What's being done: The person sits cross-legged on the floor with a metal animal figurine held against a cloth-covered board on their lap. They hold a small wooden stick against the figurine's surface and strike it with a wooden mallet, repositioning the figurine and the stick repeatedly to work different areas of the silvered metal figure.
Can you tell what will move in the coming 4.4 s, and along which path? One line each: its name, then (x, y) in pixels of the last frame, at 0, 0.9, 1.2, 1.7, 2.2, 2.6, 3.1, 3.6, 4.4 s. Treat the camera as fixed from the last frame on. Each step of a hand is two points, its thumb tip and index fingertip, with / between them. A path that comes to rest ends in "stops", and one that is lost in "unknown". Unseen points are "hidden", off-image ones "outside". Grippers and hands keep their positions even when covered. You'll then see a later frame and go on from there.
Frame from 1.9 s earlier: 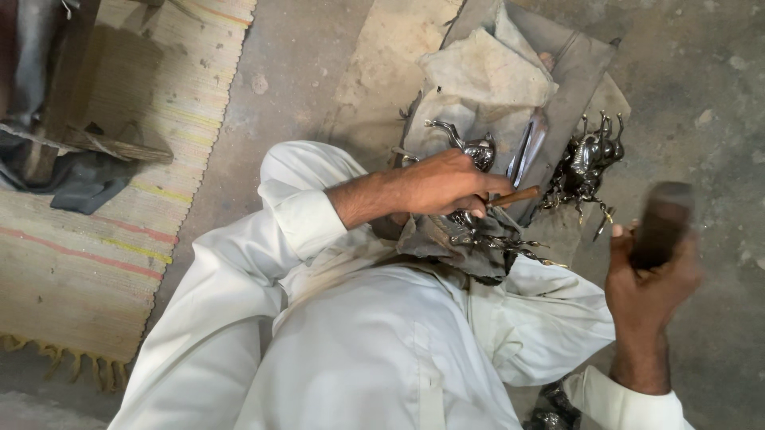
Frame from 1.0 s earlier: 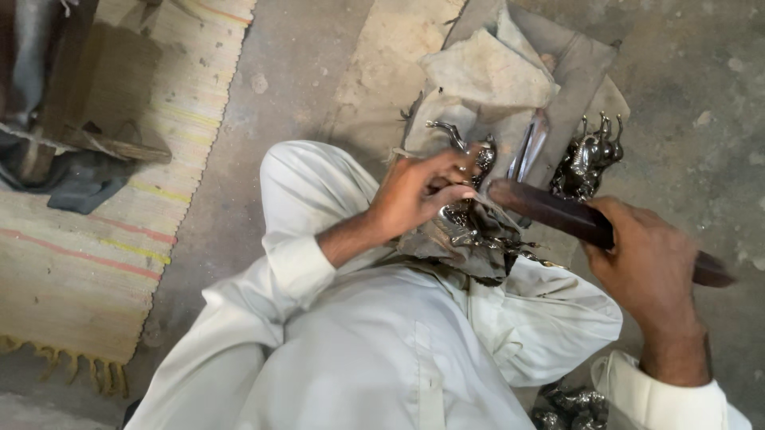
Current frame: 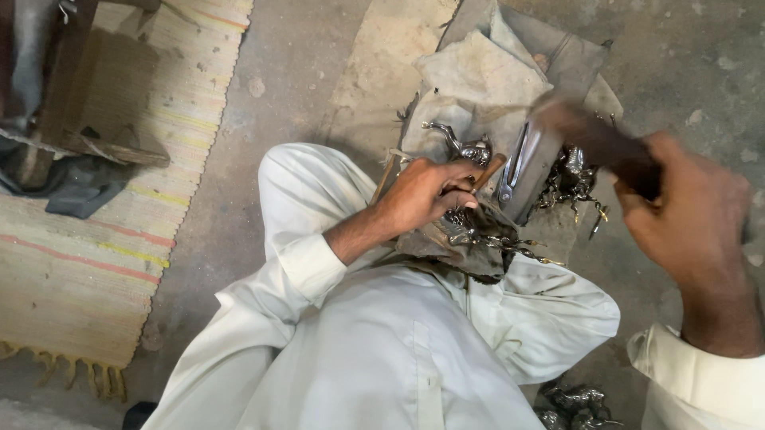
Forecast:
dark wooden mallet bar: (616, 149) (600, 227) (602, 242) (608, 206) (612, 155) (603, 178) (591, 206) (588, 237) (641, 228)
small wooden-handled chisel stick: (483, 178) (506, 205) (507, 209) (491, 187) (461, 177) (481, 181) (485, 158) (503, 210) (503, 198)
left hand: (476, 202)/(483, 173) (485, 220)/(508, 195) (482, 219)/(504, 200) (476, 204)/(485, 183) (466, 198)/(458, 170) (475, 203)/(474, 178) (480, 193)/(484, 161) (480, 222)/(503, 200) (482, 211)/(499, 189)
right hand: (619, 187)/(638, 164) (579, 234)/(607, 232) (602, 253)/(610, 248) (612, 221)/(625, 199) (624, 176)/(645, 159) (619, 197)/(627, 167) (573, 236)/(595, 222) (596, 249)/(614, 240) (599, 242)/(619, 233)

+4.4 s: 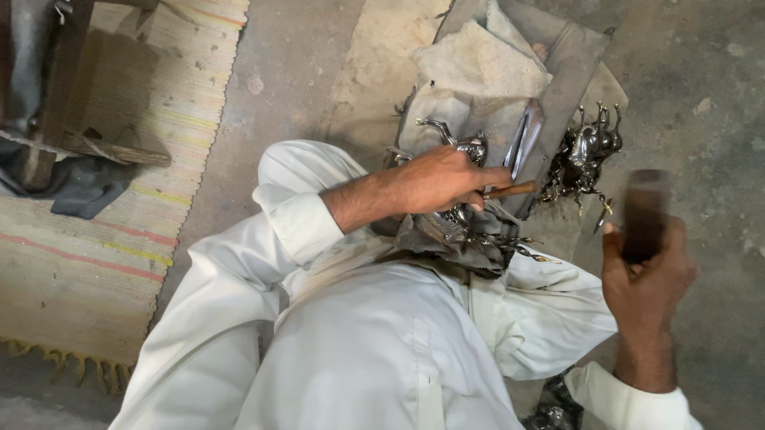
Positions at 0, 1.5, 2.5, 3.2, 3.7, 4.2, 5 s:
dark wooden mallet bar: (646, 220) (592, 168) (652, 198) (604, 188) (577, 162) (579, 159) (581, 186)
small wooden-handled chisel stick: (504, 192) (469, 180) (508, 182) (488, 174) (458, 174) (456, 180) (505, 175)
left hand: (484, 206)/(501, 183) (472, 196)/(462, 173) (486, 204)/(508, 180) (479, 195)/(482, 170) (462, 193)/(450, 172) (463, 194)/(449, 175) (487, 201)/(502, 168)
right hand: (603, 235)/(623, 226) (622, 183)/(618, 151) (604, 221)/(635, 217) (611, 201)/(622, 174) (597, 177)/(588, 142) (596, 178)/(584, 141) (567, 217)/(591, 198)

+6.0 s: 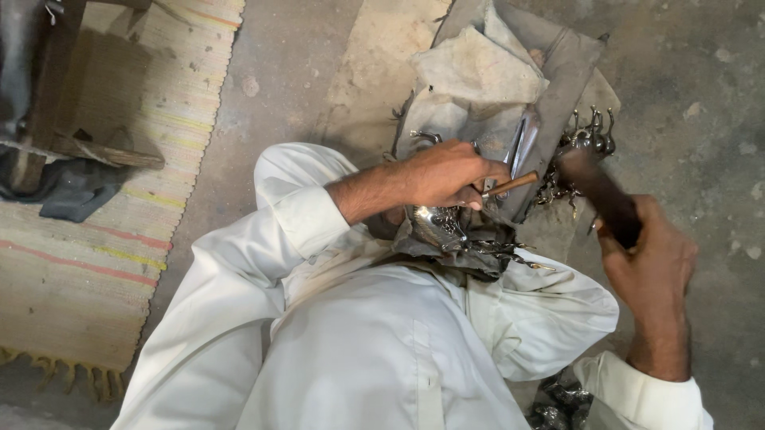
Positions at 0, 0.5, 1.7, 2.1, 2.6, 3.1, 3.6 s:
dark wooden mallet bar: (606, 201) (600, 167) (572, 135) (587, 218) (600, 241) (583, 222) (583, 193)
small wooden-handled chisel stick: (507, 186) (490, 178) (442, 141) (499, 182) (505, 211) (505, 189) (502, 180)
left hand: (483, 208)/(503, 185) (477, 203)/(482, 175) (453, 175)/(451, 147) (478, 210)/(496, 179) (472, 224)/(498, 209) (477, 211)/(498, 187) (479, 205)/(492, 179)
right hand: (601, 227)/(620, 211) (600, 200)/(614, 165) (562, 183)/(575, 164) (567, 235)/(576, 211) (577, 252)/(603, 244) (581, 238)/(606, 225) (584, 210)/(603, 193)

